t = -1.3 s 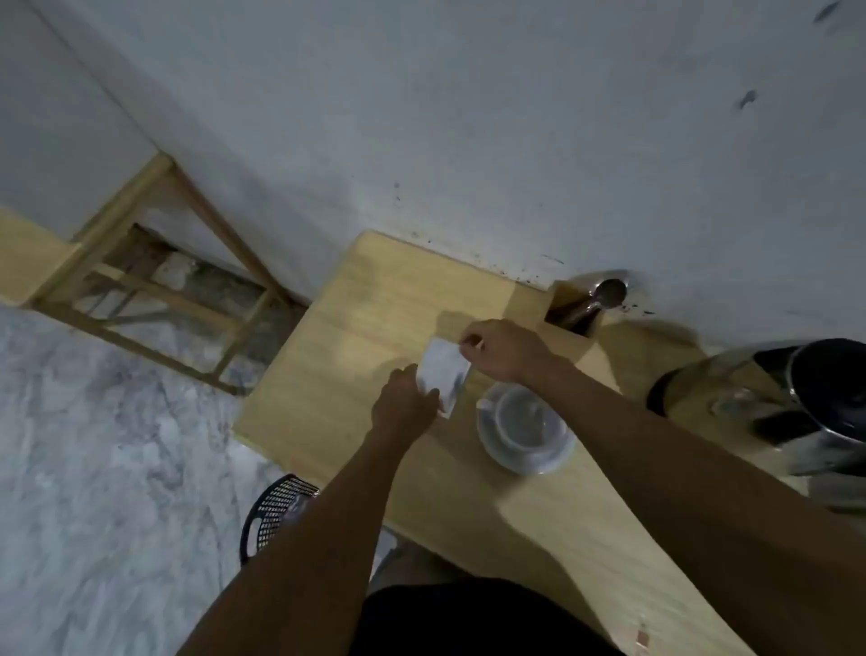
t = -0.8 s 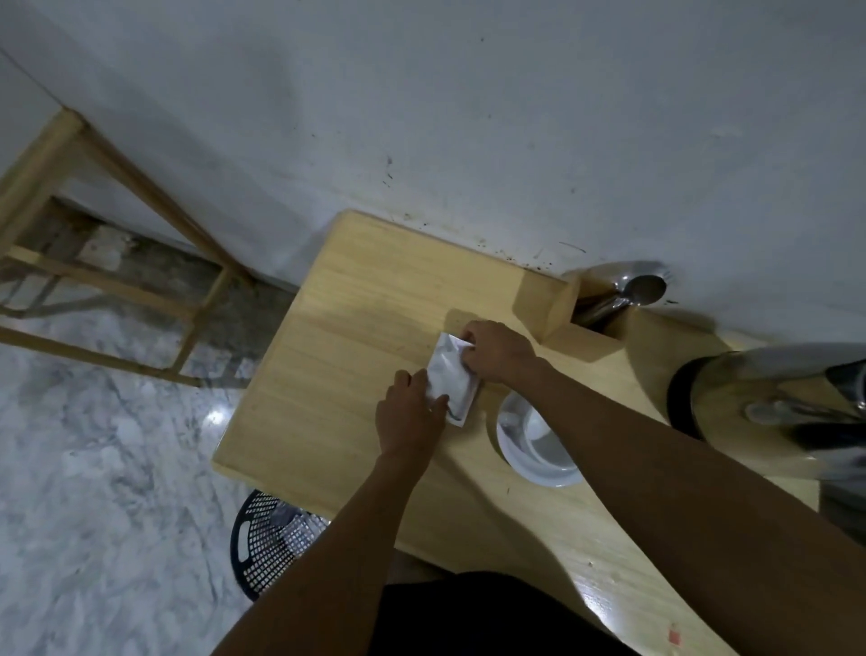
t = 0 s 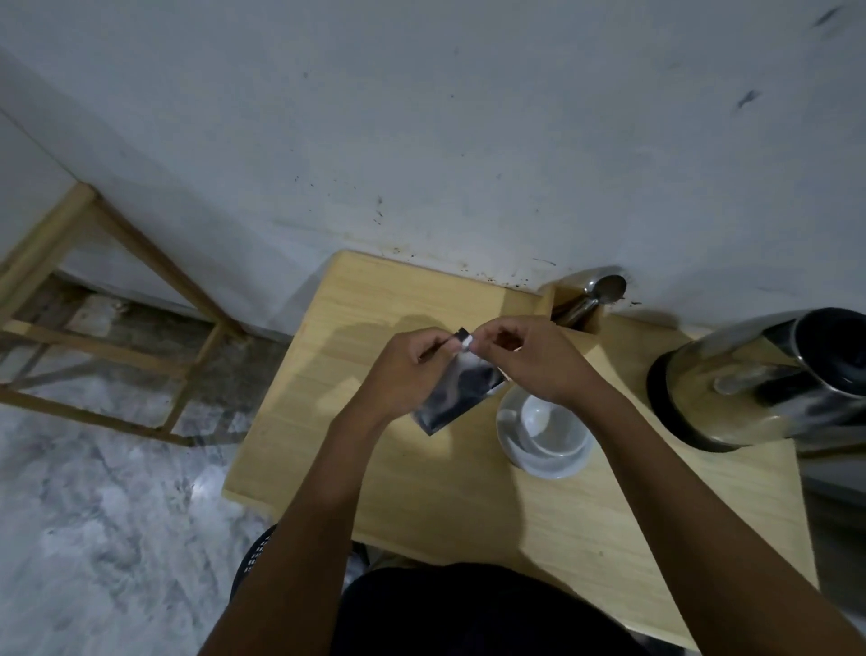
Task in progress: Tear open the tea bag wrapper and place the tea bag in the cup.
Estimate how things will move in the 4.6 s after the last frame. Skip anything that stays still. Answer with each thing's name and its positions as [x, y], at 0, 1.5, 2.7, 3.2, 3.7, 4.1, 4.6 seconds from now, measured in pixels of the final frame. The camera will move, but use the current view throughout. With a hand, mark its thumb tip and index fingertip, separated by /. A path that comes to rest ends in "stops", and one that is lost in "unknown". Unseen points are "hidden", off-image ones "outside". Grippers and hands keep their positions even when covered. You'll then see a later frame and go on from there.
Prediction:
silver and white tea sachet: [457, 388] [474, 370] [475, 365] [454, 358] [434, 383] [422, 411] [437, 396]
narrow foil wrapper strip: hidden hidden hidden [524, 351] [548, 399] [483, 397] [484, 403]
left hand: [455, 342]/[464, 357] [475, 300]/[492, 327] [484, 316]/[501, 336] [447, 304]/[465, 315] [428, 332]/[445, 337] [416, 367]/[431, 372] [425, 357]/[438, 357]
right hand: [473, 343]/[468, 342] [504, 302]/[500, 317] [505, 324]/[496, 322] [552, 355]/[549, 350] [564, 363]/[574, 353] [476, 367]/[478, 363] [500, 353]/[490, 358]

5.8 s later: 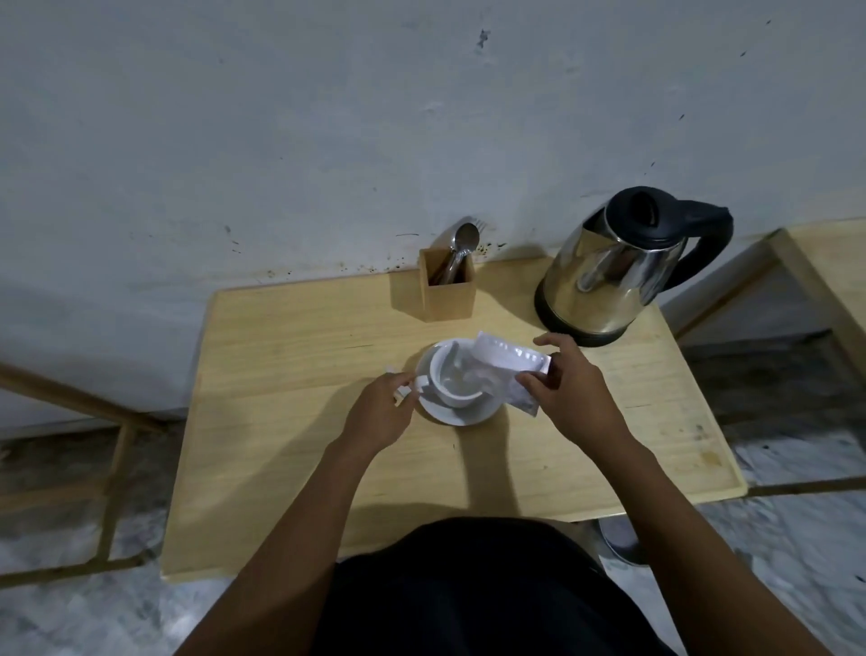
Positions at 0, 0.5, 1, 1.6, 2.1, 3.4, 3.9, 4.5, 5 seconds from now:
silver and white tea sachet: [507, 369] [486, 352] [471, 354] [467, 357] [467, 352] [470, 349] [460, 355] [427, 355] [372, 388]
left hand: [418, 389]/[417, 375] [425, 380]/[428, 377] [425, 380]/[428, 377] [435, 361]/[440, 361] [436, 361]/[441, 361] [436, 357]/[440, 355] [434, 359]/[440, 358] [413, 347]/[423, 357] [369, 378]/[355, 392]
right hand: [522, 374]/[532, 343] [498, 337]/[485, 304] [472, 340]/[460, 292] [466, 345]/[459, 317] [491, 342]/[489, 337] [494, 345]/[489, 342] [491, 363]/[485, 360] [457, 391]/[458, 378] [429, 401]/[464, 343]

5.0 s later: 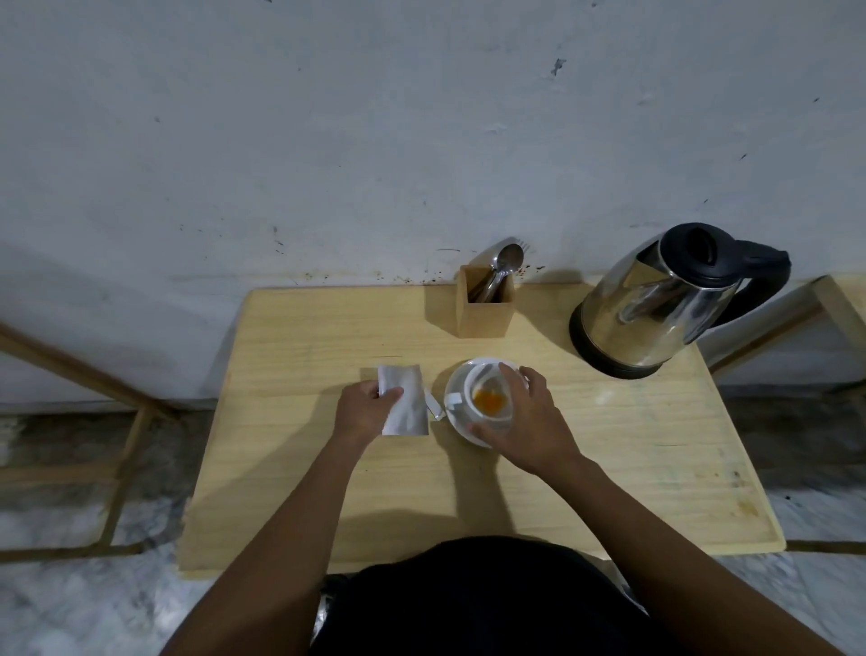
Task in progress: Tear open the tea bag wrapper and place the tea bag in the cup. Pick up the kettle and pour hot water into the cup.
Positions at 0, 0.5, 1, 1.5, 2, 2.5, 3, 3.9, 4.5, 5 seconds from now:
steel electric kettle: [663, 299] [663, 299] [663, 299] [663, 299] [667, 301] [664, 301] [672, 294] [630, 355] [636, 359] [644, 349]
left hand: [399, 390]/[384, 404] [420, 423]/[418, 402] [440, 397]/[433, 386] [463, 388]/[466, 399] [458, 387]/[462, 401] [466, 385]/[469, 399] [468, 386]/[470, 398] [465, 390]/[463, 387] stops
right hand: [462, 420]/[500, 364] [479, 420]/[502, 368] [492, 404]/[511, 362] [706, 302]/[707, 288] [735, 242]/[727, 251] [736, 243]/[761, 277] [737, 235]/[773, 265] [580, 310]/[603, 288] [553, 322]/[591, 293] [554, 311]/[593, 281]

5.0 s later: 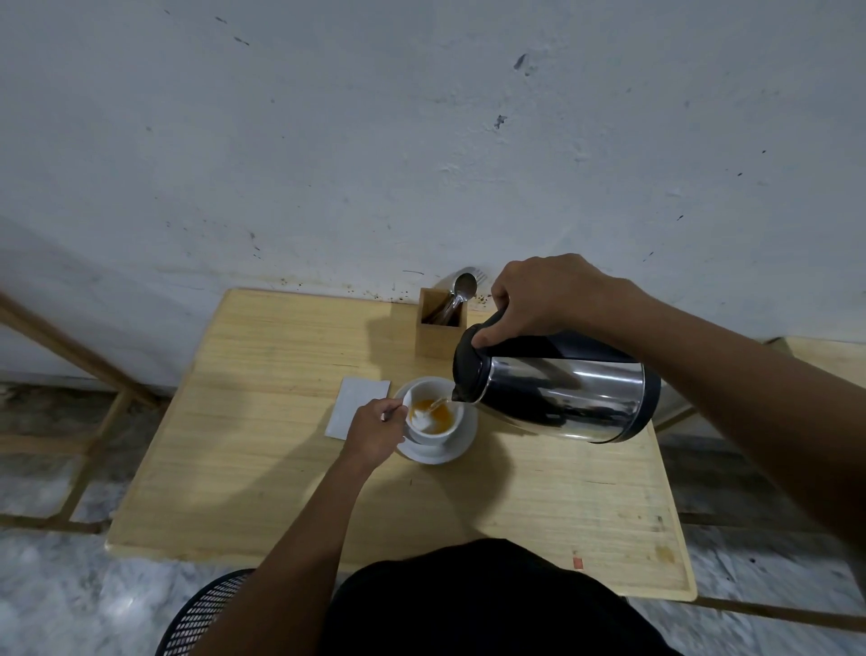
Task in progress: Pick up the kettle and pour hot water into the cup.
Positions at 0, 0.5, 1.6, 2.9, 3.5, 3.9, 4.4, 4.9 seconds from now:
steel electric kettle: [558, 383] [563, 384] [567, 376] [574, 362] [573, 354] [574, 352] [623, 335] [597, 337]
left hand: [402, 407]/[401, 403] [401, 407]/[401, 403] [400, 408]/[401, 403] [401, 408]/[401, 403] [401, 407]/[404, 404] [403, 408]/[410, 409] [403, 408]/[413, 420] [404, 408]/[413, 416]
right hand: [471, 337]/[512, 314] [473, 337]/[516, 315] [474, 338]/[517, 308] [482, 334]/[520, 295] [498, 317]/[538, 288] [572, 280]/[602, 289] [690, 272]/[702, 299] [663, 279]/[666, 306]

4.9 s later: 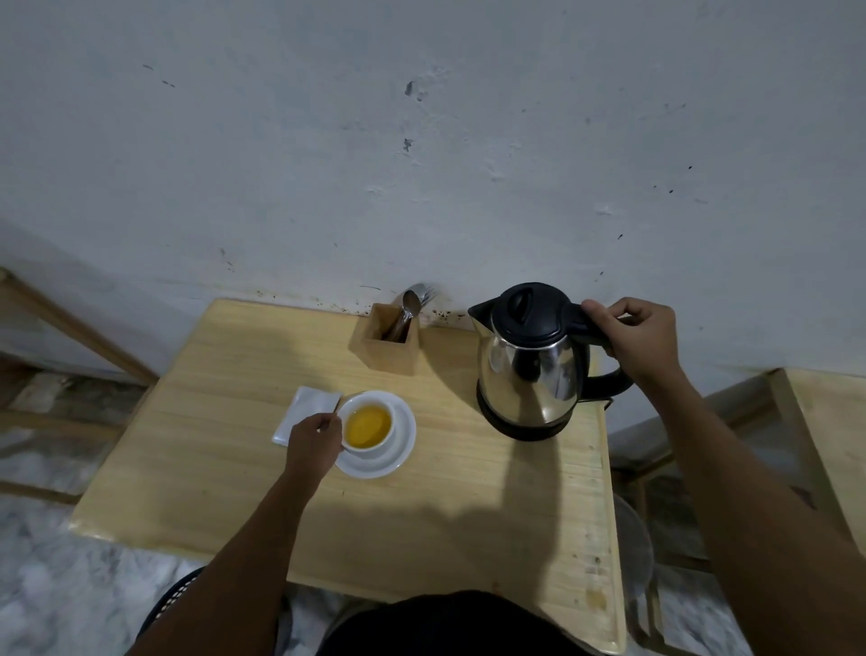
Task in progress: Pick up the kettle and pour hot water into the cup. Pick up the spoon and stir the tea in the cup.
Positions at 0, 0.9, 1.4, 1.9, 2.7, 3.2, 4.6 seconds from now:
metal spoon: [405, 317] [405, 317] [405, 317] [408, 311] [408, 300] [433, 397] [410, 424]
right hand: [583, 301]/[594, 329] [609, 305]/[618, 345] [529, 324]/[537, 316] [402, 304]/[426, 294] [415, 286]/[415, 287] [410, 369]/[404, 377] [412, 451]/[409, 447]

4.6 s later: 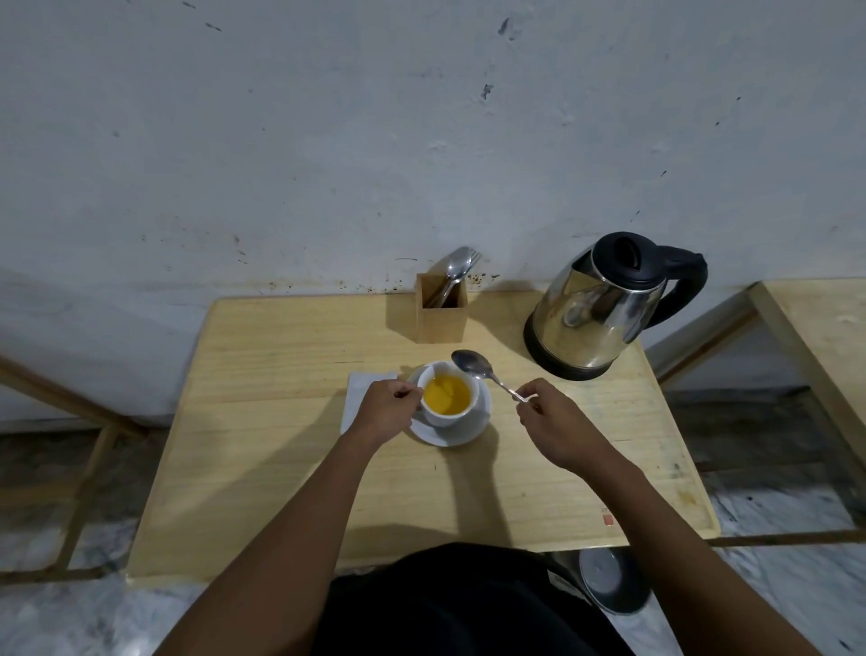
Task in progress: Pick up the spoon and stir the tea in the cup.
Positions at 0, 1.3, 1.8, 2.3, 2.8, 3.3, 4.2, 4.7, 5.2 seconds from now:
metal spoon: [498, 381] [458, 391] [466, 383] [460, 378] [454, 378] [469, 392] [482, 392] [481, 392] [491, 389]
right hand: [521, 401]/[513, 400] [458, 373]/[471, 370] [476, 364]/[486, 361] [467, 361]/[473, 360] [461, 364]/[465, 363] [481, 384]/[478, 385] [500, 415]/[497, 403] [494, 413]/[490, 400] [510, 416]/[499, 394]

